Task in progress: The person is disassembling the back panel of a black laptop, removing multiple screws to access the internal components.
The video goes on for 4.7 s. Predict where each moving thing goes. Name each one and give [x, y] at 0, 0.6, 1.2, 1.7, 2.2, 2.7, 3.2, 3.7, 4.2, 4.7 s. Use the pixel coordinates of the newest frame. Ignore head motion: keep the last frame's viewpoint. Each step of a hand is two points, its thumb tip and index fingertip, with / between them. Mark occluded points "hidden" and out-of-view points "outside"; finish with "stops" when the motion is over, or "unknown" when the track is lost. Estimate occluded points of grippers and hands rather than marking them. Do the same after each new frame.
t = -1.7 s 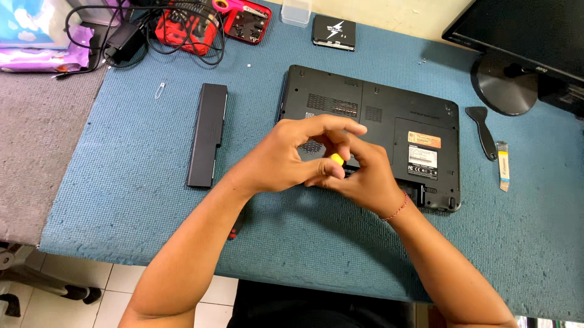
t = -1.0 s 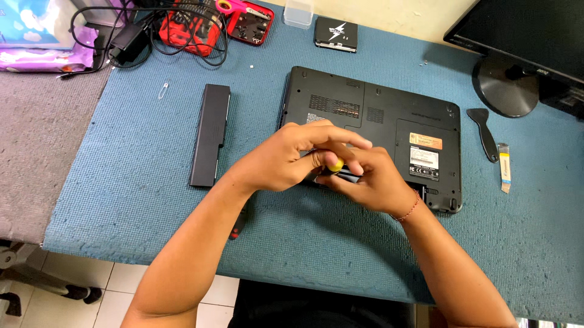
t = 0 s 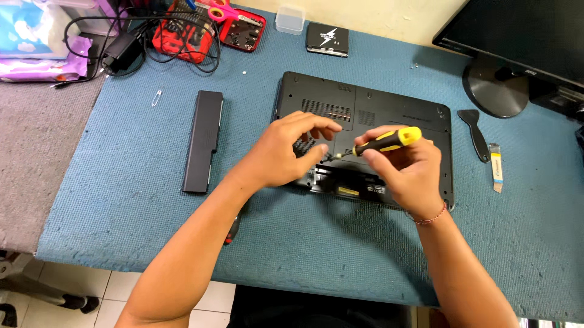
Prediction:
yellow and black screwdriver: [379, 143] [401, 151] [405, 152] [406, 154] [411, 158] [420, 154] [495, 191] [466, 195] [477, 197] [478, 193]
left hand: [328, 147]/[339, 130] [346, 147]/[347, 143] [339, 149]/[339, 140] [346, 150]/[345, 142] [346, 150]/[344, 142] [353, 157]/[355, 140] [355, 183]/[362, 156] [408, 186]/[418, 162] [512, 213]/[528, 194] [509, 210]/[525, 190]
right hand: [361, 153]/[366, 136] [387, 154]/[391, 144] [402, 154]/[405, 145] [405, 155]/[409, 146] [406, 158]/[413, 151] [412, 155]/[417, 145] [475, 195]/[488, 181] [451, 198]/[467, 187] [439, 200]/[453, 202] [449, 199]/[471, 191]

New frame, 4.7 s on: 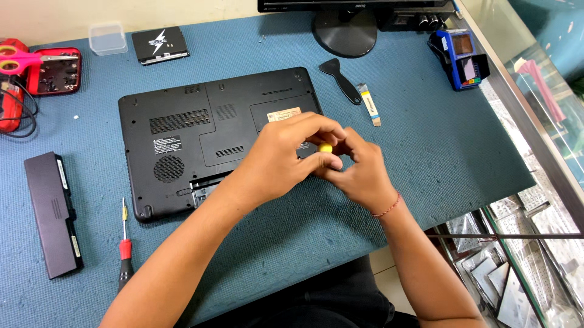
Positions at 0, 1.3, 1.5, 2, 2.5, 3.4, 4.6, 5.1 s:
yellow and black screwdriver: [325, 149] [330, 149] [330, 153] [331, 150] [328, 150] [330, 148] [352, 120] [335, 86]
left hand: [342, 159]/[343, 136] [331, 146]/[348, 135] [349, 172]/[351, 112] [350, 165]/[353, 112] [349, 167]/[348, 105] [334, 147]/[351, 105] [308, 114]/[315, 98] [283, 98]/[281, 92]
right hand: [317, 162]/[329, 147] [316, 166]/[321, 155] [317, 163]/[330, 152] [314, 158]/[330, 145] [318, 162]/[331, 151] [312, 164]/[320, 157] [322, 129]/[338, 104] [314, 90]/[328, 82]

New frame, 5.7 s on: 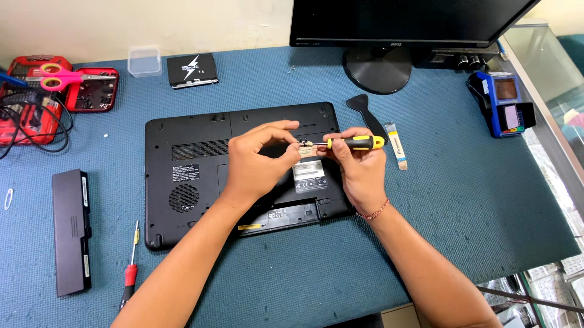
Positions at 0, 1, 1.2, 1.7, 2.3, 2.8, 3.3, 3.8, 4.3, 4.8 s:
yellow and black screwdriver: [347, 143] [359, 143] [358, 143] [380, 120] [385, 152] [370, 173] [367, 181] [377, 180] [376, 180] [369, 172]
left hand: [297, 146]/[294, 144] [302, 144]/[286, 133] [302, 146]/[290, 133] [302, 161]/[300, 133] [321, 210]/[323, 174] [319, 220]/[322, 175] [382, 190]/[381, 174] [399, 200]/[403, 162] [384, 190]/[404, 155] [383, 181]/[395, 150]
right hand: [338, 139]/[344, 136] [349, 138]/[360, 136] [343, 142]/[358, 135] [391, 113]/[380, 111] [369, 167]/[380, 144] [355, 183]/[366, 165] [347, 182]/[360, 172] [356, 187]/[374, 170] [355, 189]/[367, 177] [354, 186]/[366, 173]

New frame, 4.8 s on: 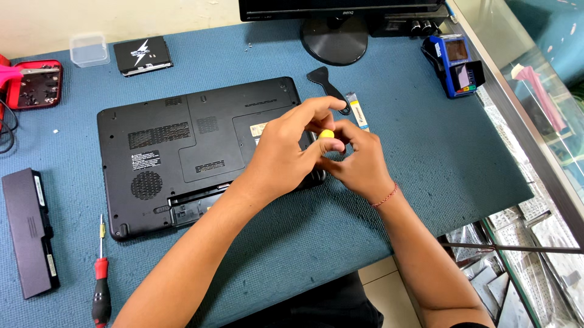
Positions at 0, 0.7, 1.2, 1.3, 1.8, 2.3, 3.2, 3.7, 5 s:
yellow and black screwdriver: [326, 137] [327, 118] [174, 104] [139, 108] [115, 113] [108, 117] [65, 68] [61, 64] [294, 17]
left hand: [337, 141]/[343, 109] [271, 154]/[270, 141] [128, 140]/[125, 141] [93, 138]/[97, 138] [69, 144]/[81, 142] [73, 142]/[87, 138] [84, 150]/[73, 128] [119, 161]/[95, 146] [121, 158]/[101, 142]
right hand: [316, 154]/[326, 140] [310, 122]/[326, 112] [148, 112]/[173, 99] [117, 116]/[143, 99] [105, 114]/[125, 99] [98, 119]/[120, 103] [59, 77]/[53, 53] [52, 76]/[51, 50] [285, 17]/[295, 3]

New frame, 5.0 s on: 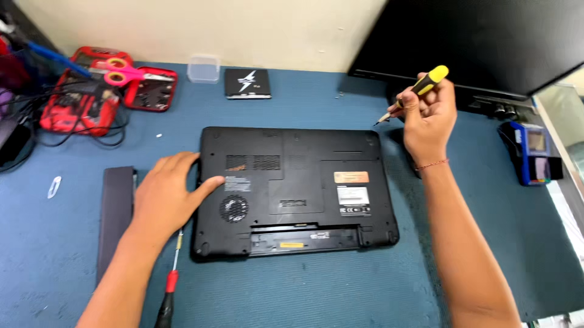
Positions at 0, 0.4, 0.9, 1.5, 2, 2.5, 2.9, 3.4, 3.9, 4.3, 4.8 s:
yellow and black screwdriver: [416, 91] [419, 101] [403, 105] [410, 100] [405, 108] [411, 104] [415, 101] [402, 100] [409, 95] [412, 103] [411, 101]
left hand: [220, 179]/[201, 157] [215, 181]/[197, 160] [239, 176]/[206, 136] [445, 112]/[433, 92] [412, 99]/[425, 95] [426, 105]/[437, 98] [426, 106]/[430, 82] [405, 95]/[430, 72] [416, 98]/[432, 81] [425, 108]/[433, 78] [427, 104]/[429, 75]
right hand: [408, 90]/[420, 79] [406, 104]/[419, 91] [390, 110]/[403, 101] [393, 118]/[400, 102] [404, 116]/[399, 103] [393, 121]/[394, 109] [394, 117]/[404, 113] [392, 117]/[388, 102] [392, 117]/[393, 98] [396, 118]/[409, 114] [396, 113]/[408, 106]

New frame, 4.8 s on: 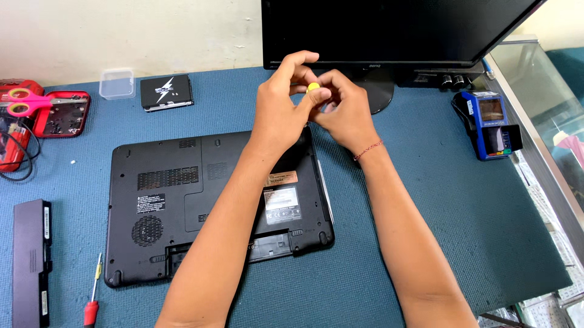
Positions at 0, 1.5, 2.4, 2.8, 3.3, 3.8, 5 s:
yellow and black screwdriver: [313, 88] [310, 92] [366, 61] [376, 58] [373, 59] [378, 58] [83, 90]
left hand: [325, 90]/[317, 58] [312, 81]/[322, 59] [312, 79]/[312, 78] [306, 76]/[300, 66] [306, 70]/[297, 56] [313, 79]/[303, 52] [87, 158]/[86, 140]
right hand: [309, 103]/[316, 94] [302, 112]/[305, 98] [350, 55]/[359, 60] [370, 48]/[376, 49] [366, 54]/[379, 47] [371, 55]/[380, 47] [77, 105]/[75, 81]

